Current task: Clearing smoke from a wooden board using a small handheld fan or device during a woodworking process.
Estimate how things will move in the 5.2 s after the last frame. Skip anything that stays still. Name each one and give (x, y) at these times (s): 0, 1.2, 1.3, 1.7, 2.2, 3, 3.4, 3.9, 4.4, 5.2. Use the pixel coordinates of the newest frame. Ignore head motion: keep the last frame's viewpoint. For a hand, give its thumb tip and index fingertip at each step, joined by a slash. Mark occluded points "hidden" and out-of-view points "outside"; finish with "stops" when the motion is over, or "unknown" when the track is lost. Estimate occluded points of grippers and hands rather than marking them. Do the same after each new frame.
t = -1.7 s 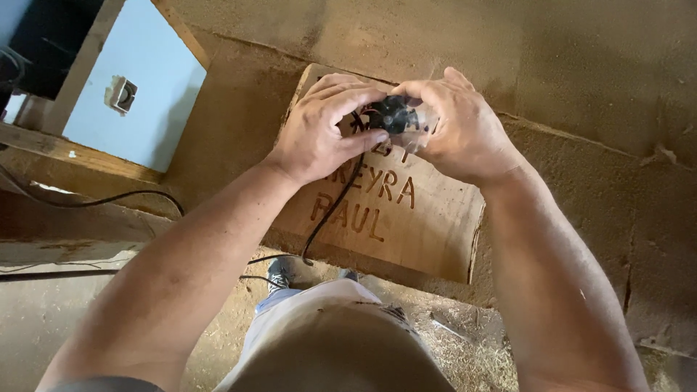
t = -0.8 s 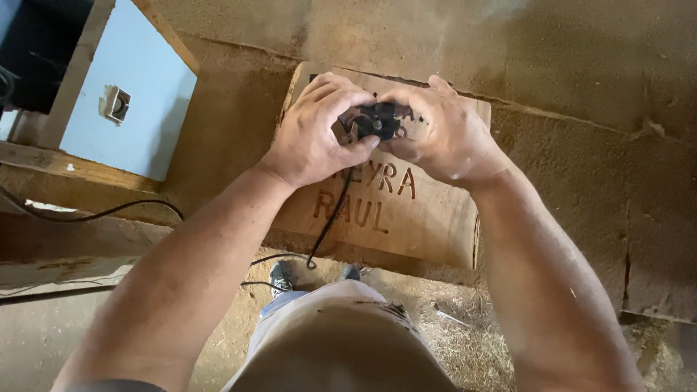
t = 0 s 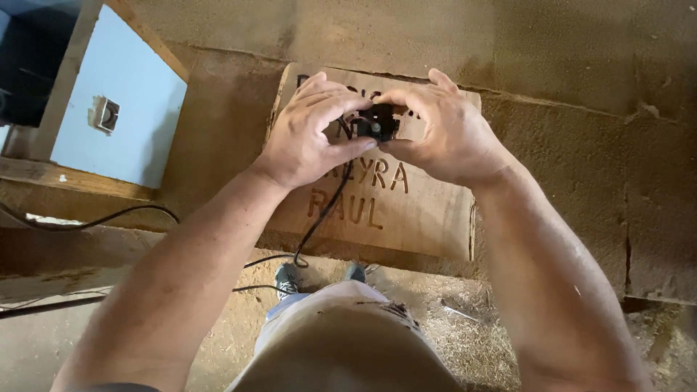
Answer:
small black corded motor tool: (377, 123) (378, 125) (383, 121) (383, 115) (407, 98) (395, 109) (400, 113) (393, 108) (397, 103) (402, 115)
left hand: (376, 144)/(366, 106) (281, 77)/(281, 42) (282, 74)/(286, 41) (281, 73)/(287, 40) (285, 71)/(287, 41) (298, 76)/(297, 44) (296, 77)/(295, 45) stops
right hand: (370, 138)/(376, 109) (356, 143)/(378, 110) (360, 142)/(383, 102) (371, 138)/(392, 92) (403, 116)/(414, 73) (391, 132)/(408, 84) (393, 134)/(411, 89) (382, 130)/(405, 85) (389, 122)/(408, 79) (393, 137)/(411, 90)

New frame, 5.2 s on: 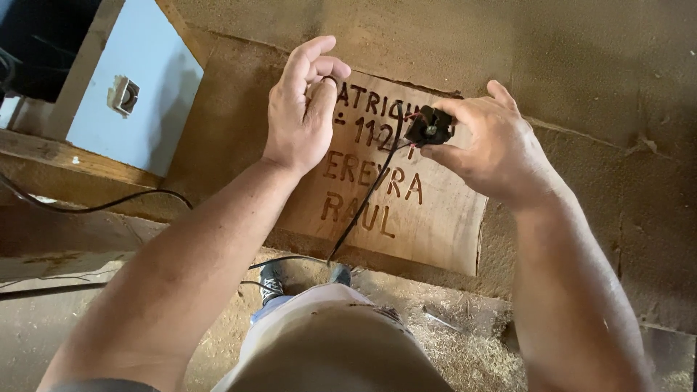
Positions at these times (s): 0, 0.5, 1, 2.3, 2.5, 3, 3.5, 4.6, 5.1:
small black corded motor tool: (430, 127) (426, 137) (428, 132) (430, 114) (427, 112) (420, 112) (421, 121) (424, 137) (416, 124)
right hand: (425, 150)/(437, 103) (420, 159)/(427, 124) (421, 152)/(434, 107) (423, 133)/(442, 92) (419, 133)/(438, 89) (410, 133)/(425, 96) (418, 141)/(431, 100) (418, 158)/(432, 117) (407, 142)/(421, 107)

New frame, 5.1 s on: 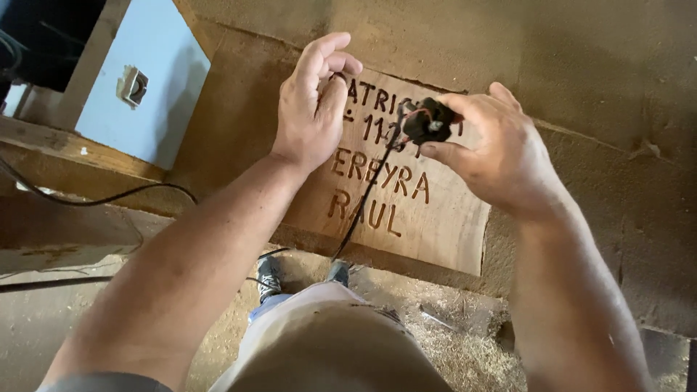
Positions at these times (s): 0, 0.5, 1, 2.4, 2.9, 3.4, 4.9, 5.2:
small black corded motor tool: (428, 122) (414, 112) (406, 104) (412, 116) (403, 126) (416, 131) (413, 112) (396, 99)
right hand: (420, 140)/(432, 105) (407, 136)/(430, 88) (401, 128)/(422, 82) (399, 136)/(423, 93) (397, 151)/(410, 107) (412, 153)/(431, 107) (405, 132)/(419, 95) (390, 123)/(410, 77)

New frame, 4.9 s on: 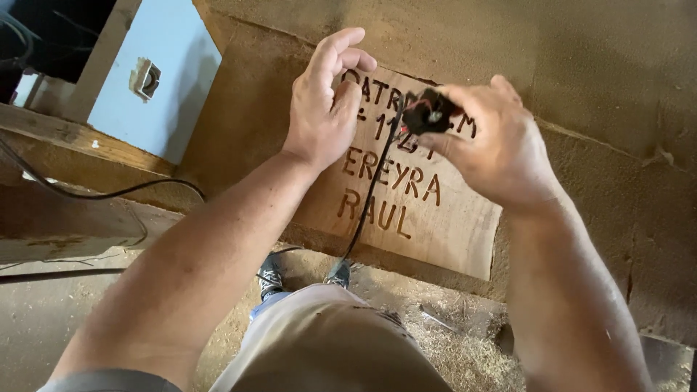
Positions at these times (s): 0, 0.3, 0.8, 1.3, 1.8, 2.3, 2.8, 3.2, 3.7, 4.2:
small black corded motor tool: (429, 113) (412, 100) (399, 100) (396, 101) (390, 110) (387, 116) (393, 102) (398, 98) (402, 102) (407, 98)
left hand: (346, 87)/(361, 35) (345, 83)/(355, 31) (346, 85)/(356, 31) (344, 82)/(354, 30) (343, 84)/(354, 31) (342, 79)/(350, 32) (337, 78)/(344, 26) stops
right hand: (422, 134)/(435, 96) (407, 125)/(427, 78) (387, 122)/(419, 76) (381, 122)/(414, 78) (373, 134)/(385, 82) (369, 140)/(387, 98) (376, 125)/(408, 81) (381, 117)/(417, 74) (389, 118)/(416, 83) (394, 117)/(418, 80)

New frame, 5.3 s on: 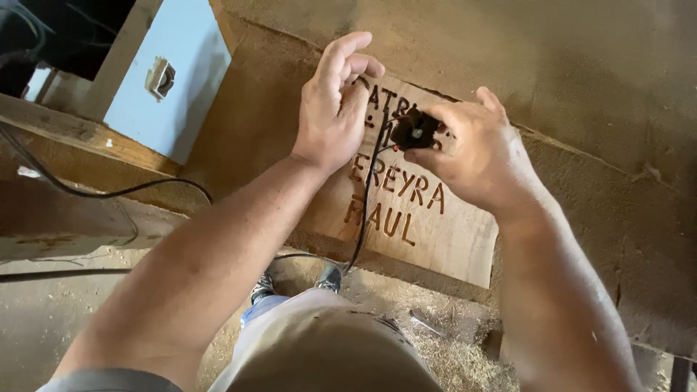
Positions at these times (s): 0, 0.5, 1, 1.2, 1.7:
small black corded motor tool: (414, 130) (431, 128) (410, 136) (395, 134) (363, 119)
left hand: (357, 85)/(369, 40) (376, 84)/(388, 58) (377, 139)/(395, 101) (375, 171)/(382, 98) (359, 159)/(347, 87)
right hand: (403, 155)/(422, 110) (418, 149)/(436, 103) (410, 167)/(408, 101) (404, 161)/(392, 94) (386, 145)/(396, 76)

